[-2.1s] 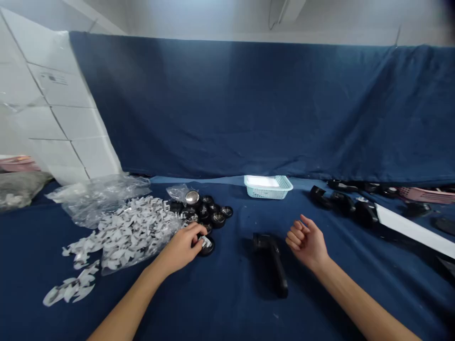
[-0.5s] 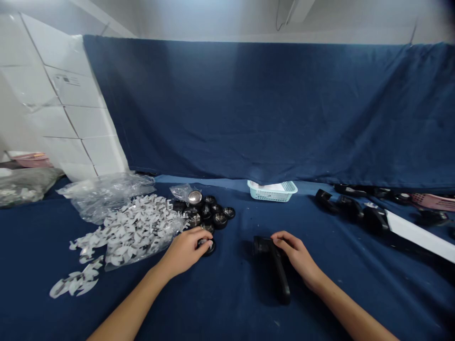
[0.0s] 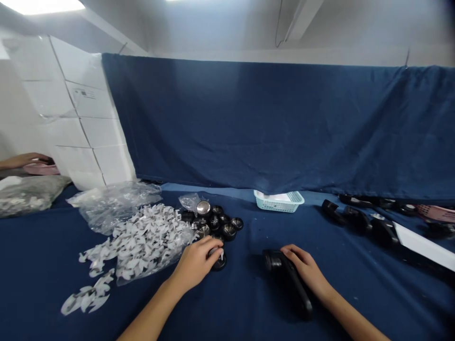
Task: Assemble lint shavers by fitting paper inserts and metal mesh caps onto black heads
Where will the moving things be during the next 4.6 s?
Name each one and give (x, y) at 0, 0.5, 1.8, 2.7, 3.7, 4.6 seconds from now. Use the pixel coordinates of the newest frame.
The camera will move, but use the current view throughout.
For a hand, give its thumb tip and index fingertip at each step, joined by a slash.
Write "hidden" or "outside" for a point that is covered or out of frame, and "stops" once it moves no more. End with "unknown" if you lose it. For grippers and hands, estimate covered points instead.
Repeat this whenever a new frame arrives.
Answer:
left hand: (220, 249)/(225, 249) (219, 250)/(222, 246) (225, 260)/(228, 250) (221, 250)/(224, 236) (218, 253)/(222, 259) (225, 255)/(224, 259)

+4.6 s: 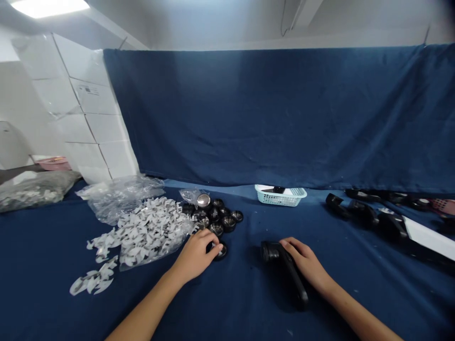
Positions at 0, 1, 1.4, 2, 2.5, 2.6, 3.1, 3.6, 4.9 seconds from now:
left hand: (221, 244)/(220, 248) (223, 261)/(225, 237) (225, 265)/(224, 246) (221, 266)/(223, 248) (220, 267)/(222, 248) stops
right hand: (282, 240)/(279, 248) (282, 240)/(279, 248) (282, 240)/(278, 248) (291, 219)/(291, 217) (288, 202)/(289, 195) (288, 202)/(289, 195) (290, 200)/(291, 196) (288, 196)/(290, 193) (285, 173)/(288, 167)

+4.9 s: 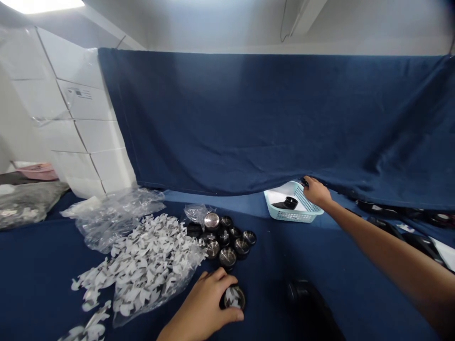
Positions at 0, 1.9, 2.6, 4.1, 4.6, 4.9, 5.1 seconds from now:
black lint shaver body: (287, 203) (287, 203) (287, 203) (321, 264) stops
white paper insert: (232, 297) (230, 298) (230, 297) (229, 286) (177, 252) (173, 255) (185, 263)
left hand: (242, 322)/(241, 286) (242, 325)/(240, 288) (237, 318)/(241, 288) (233, 282)/(236, 283) (183, 248)/(188, 240) (181, 246)/(182, 241) (194, 253)/(198, 248)
right hand: (301, 187)/(303, 181) (256, 162)/(255, 163) (260, 186)/(259, 185) (328, 281)/(329, 248) (328, 278)/(328, 254) stops

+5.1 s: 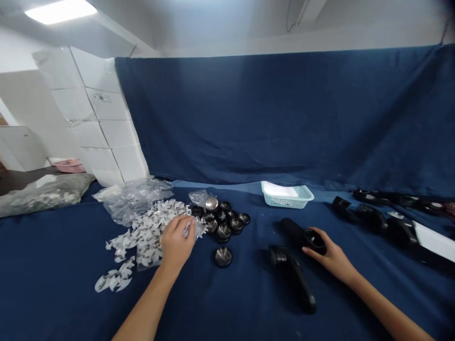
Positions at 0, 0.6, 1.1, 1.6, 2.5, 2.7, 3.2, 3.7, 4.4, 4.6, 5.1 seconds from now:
black lint shaver body: (303, 236) (302, 236) (303, 235) (303, 235) (303, 235) (303, 235) (302, 235) (303, 233) (301, 233) (302, 227) (249, 266)
round metal mesh cap: (223, 257) (226, 252) (225, 249) (232, 249) (233, 246) (232, 250) (229, 254) (226, 258) (219, 248) stops
left hand: (194, 222)/(197, 219) (237, 257)/(234, 248) (233, 251)/(235, 233) (241, 260)/(243, 240) (239, 250)/(240, 235) (241, 257)/(240, 242) (232, 261)/(237, 244) (232, 265)/(237, 248) (269, 283)/(276, 266) (283, 272)/(284, 262) (245, 243)/(270, 279)
right hand: (305, 247)/(309, 229) (306, 246)/(307, 227) (307, 247)/(309, 228) (306, 244)/(308, 227) (307, 243)/(308, 226) (307, 244)/(309, 226) (306, 247)/(308, 227) (307, 244)/(310, 228) (308, 245)/(311, 230) (306, 239)/(311, 224) (274, 244)/(242, 230)

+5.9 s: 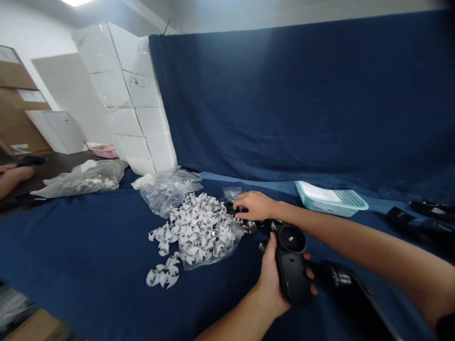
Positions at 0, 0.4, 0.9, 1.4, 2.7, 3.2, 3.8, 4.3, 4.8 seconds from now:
black lint shaver body: (293, 263) (287, 262) (288, 257) (296, 263) (293, 261) (293, 259) (296, 262) (294, 257) (288, 247)
white paper insert: hidden (219, 225) (296, 193) (336, 242) (300, 235) stops
left hand: (271, 232)/(306, 250) (260, 231)/(300, 249) (268, 229)/(298, 245) (281, 232)/(307, 249) (279, 231)/(304, 247) (277, 230)/(303, 248) (281, 233)/(308, 255) (286, 235)/(295, 243) (292, 241)/(288, 240)
right hand: (237, 218)/(236, 212) (218, 233)/(218, 229) (293, 192)/(293, 193) (340, 243)/(329, 229) (307, 238)/(300, 241) (309, 228)/(302, 233) (309, 231)/(299, 234) stops

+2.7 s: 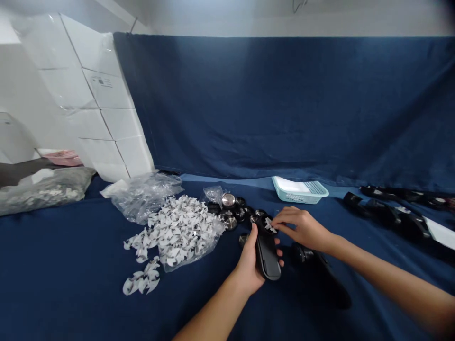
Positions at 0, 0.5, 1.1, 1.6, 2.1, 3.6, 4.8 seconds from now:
black lint shaver body: (267, 248) (266, 247) (269, 249) (267, 245) (262, 236) (264, 237) (286, 282)
round metal mesh cap: (243, 240) (243, 240) (243, 240) (243, 240) (243, 240) (243, 240) (247, 255)
white paper insert: (270, 224) (271, 222) (271, 222) (271, 221) (271, 223) (272, 222) (305, 272)
left hand: (254, 223)/(275, 235) (252, 223)/(274, 236) (255, 225)/(279, 241) (259, 226)/(268, 233) (263, 230)/(262, 231) (263, 226)/(265, 230) (294, 261)/(294, 263)
right hand: (276, 226)/(271, 229) (276, 217)/(271, 222) (277, 220)/(270, 224) (278, 219)/(273, 224) (279, 221)/(271, 223) (282, 214)/(279, 211) (245, 256)/(234, 247)

